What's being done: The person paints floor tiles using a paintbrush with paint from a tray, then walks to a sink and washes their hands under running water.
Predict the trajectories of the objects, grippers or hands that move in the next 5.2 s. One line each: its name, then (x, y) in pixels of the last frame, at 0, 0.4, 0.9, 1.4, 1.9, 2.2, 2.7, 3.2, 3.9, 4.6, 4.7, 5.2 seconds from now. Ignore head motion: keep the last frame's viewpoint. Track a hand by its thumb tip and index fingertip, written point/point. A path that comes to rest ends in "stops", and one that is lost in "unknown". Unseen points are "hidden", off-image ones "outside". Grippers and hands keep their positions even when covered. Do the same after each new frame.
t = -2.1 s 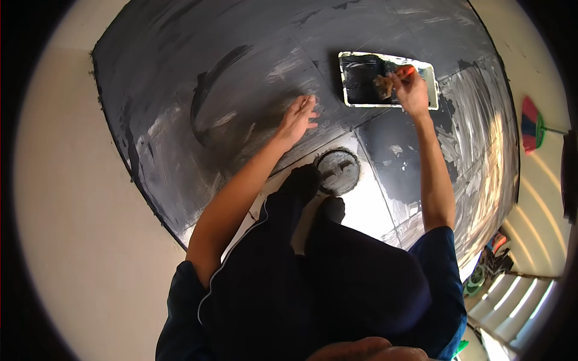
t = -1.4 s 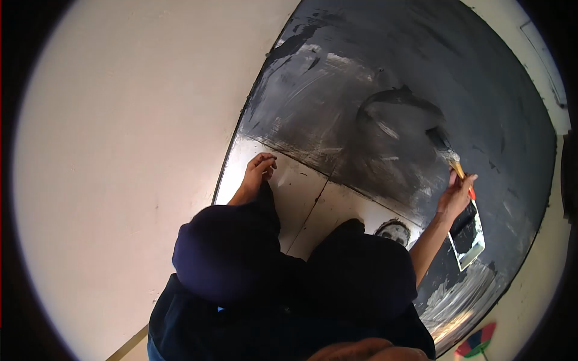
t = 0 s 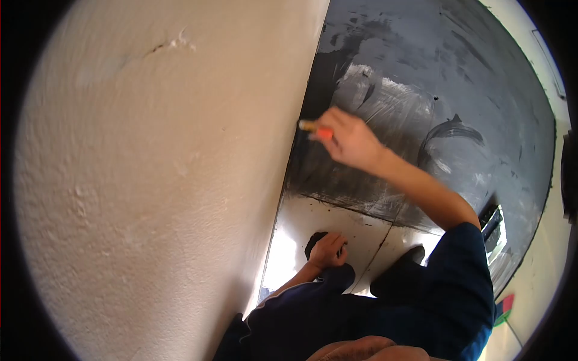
paintbrush with yellow and orange handle: (312, 128) (309, 123) (334, 60) (296, 196) (325, 63) (295, 193) (337, 96) (344, 96) (379, 79) (395, 87) (411, 75) (386, 151)
right hand: (321, 135)/(322, 127) (321, 133)/(313, 121) (334, 64)/(336, 60) (305, 200)/(305, 196) (324, 64)/(330, 62) (302, 198)/(295, 192) (343, 103)/(340, 93) (345, 93)/(351, 92) (377, 83)/(380, 80) (396, 91)/(399, 84) (413, 75)/(412, 73) (382, 148)/(385, 145)

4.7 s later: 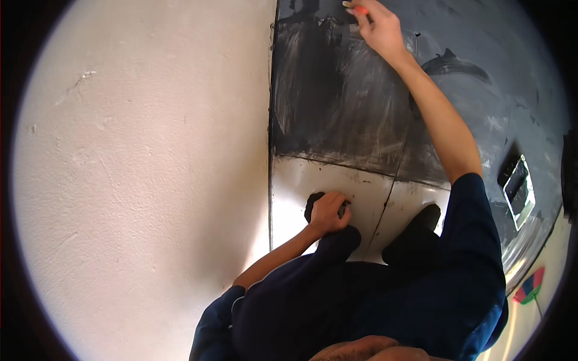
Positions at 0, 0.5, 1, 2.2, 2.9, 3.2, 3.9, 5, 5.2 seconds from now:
paintbrush with yellow and orange handle: (353, 7) (355, 94) (361, 168) (396, 67) (434, 39) (398, 179) (501, 248) (523, 205) (521, 197)
left hand: (346, 207)/(347, 202) (348, 208)/(348, 203) (347, 208)/(349, 203) (347, 208)/(349, 203) (350, 209)/(351, 203) (352, 213)/(355, 206) (433, 234)/(442, 232) (499, 218)/(497, 199) (497, 214)/(497, 192)
right hand: (355, 7)/(354, 5) (347, 91)/(354, 88) (368, 176)/(362, 170) (399, 74)/(395, 66) (435, 39)/(435, 37) (402, 185)/(401, 177) (506, 248)/(506, 248) (528, 204)/(526, 204) (527, 195)/(525, 194)

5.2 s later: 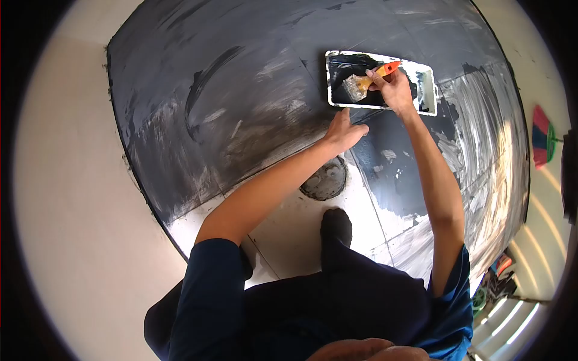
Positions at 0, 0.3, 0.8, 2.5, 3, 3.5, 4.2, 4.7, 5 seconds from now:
paintbrush with yellow and orange handle: (368, 81) (359, 73) (350, 75) hidden (209, 304) (197, 292) (219, 308) (199, 276) (213, 291)
left hand: (361, 127)/(347, 109) (356, 126)/(341, 107) (215, 177)/(217, 152) unknown
right hand: (368, 71)/(373, 73) (363, 61)/(367, 64) (364, 69)/(356, 73) unknown

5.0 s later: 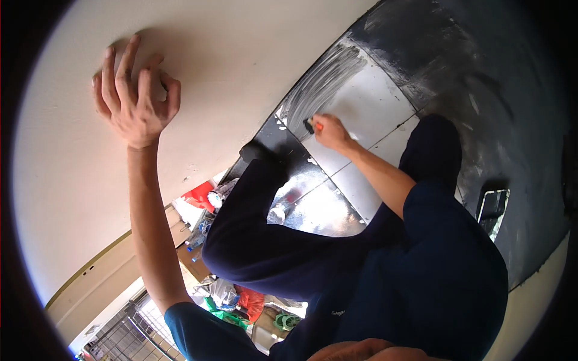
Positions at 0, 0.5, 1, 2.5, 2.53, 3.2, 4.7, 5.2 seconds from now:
paintbrush with yellow and orange handle: (312, 125) (307, 157) (359, 120) (350, 140) (338, 149) (352, 110) (339, 57) (374, 136)
right hand: (319, 124)/(317, 124) (309, 163)/(309, 160) (355, 135)/(350, 121) (343, 157)/(343, 140) (331, 166)/(331, 148) (347, 125)/(345, 113) (342, 65)/(339, 60) (379, 142)/(380, 137)

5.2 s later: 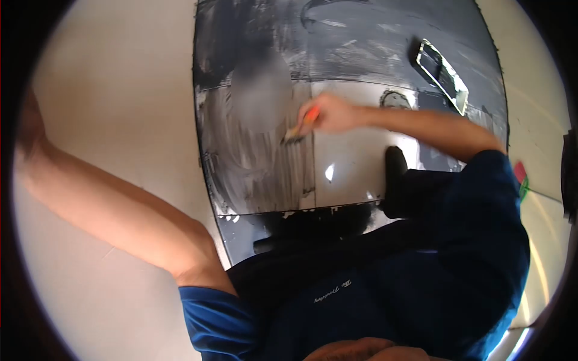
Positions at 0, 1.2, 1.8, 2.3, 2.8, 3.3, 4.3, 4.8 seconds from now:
paintbrush with yellow and orange handle: (300, 127) (433, 58) (425, 57) (338, 121) (342, 81) (333, 128) (318, 188) (354, 78)
right hand: (309, 126)/(306, 122) (439, 53)/(437, 58) (438, 61)/(432, 60) (344, 128)/(338, 123) (348, 91)/(340, 86) (339, 126)/(336, 125) (330, 197)/(325, 196) (354, 96)/(351, 91)

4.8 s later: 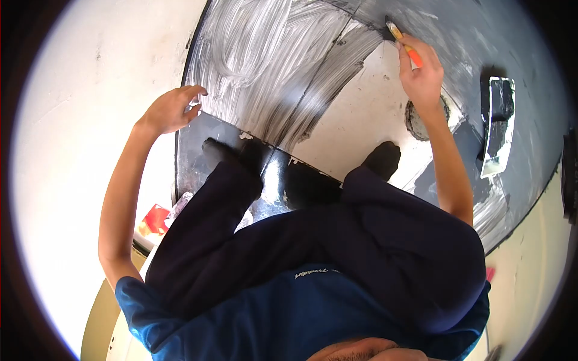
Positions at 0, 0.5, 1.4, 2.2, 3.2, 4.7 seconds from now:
paintbrush with yellow and orange handle: (400, 39) (351, 118) (412, 91) (462, 118) (538, 246) (224, 293)
left hand: (195, 106)/(201, 93) (195, 106)/(201, 93) (203, 94)/(209, 82) unknown
right hand: (387, 58)/(386, 50) (361, 126)/(358, 119) (407, 114)/(404, 103) (465, 120)/(463, 118) (532, 279)/(534, 267) (214, 290)/(208, 285)

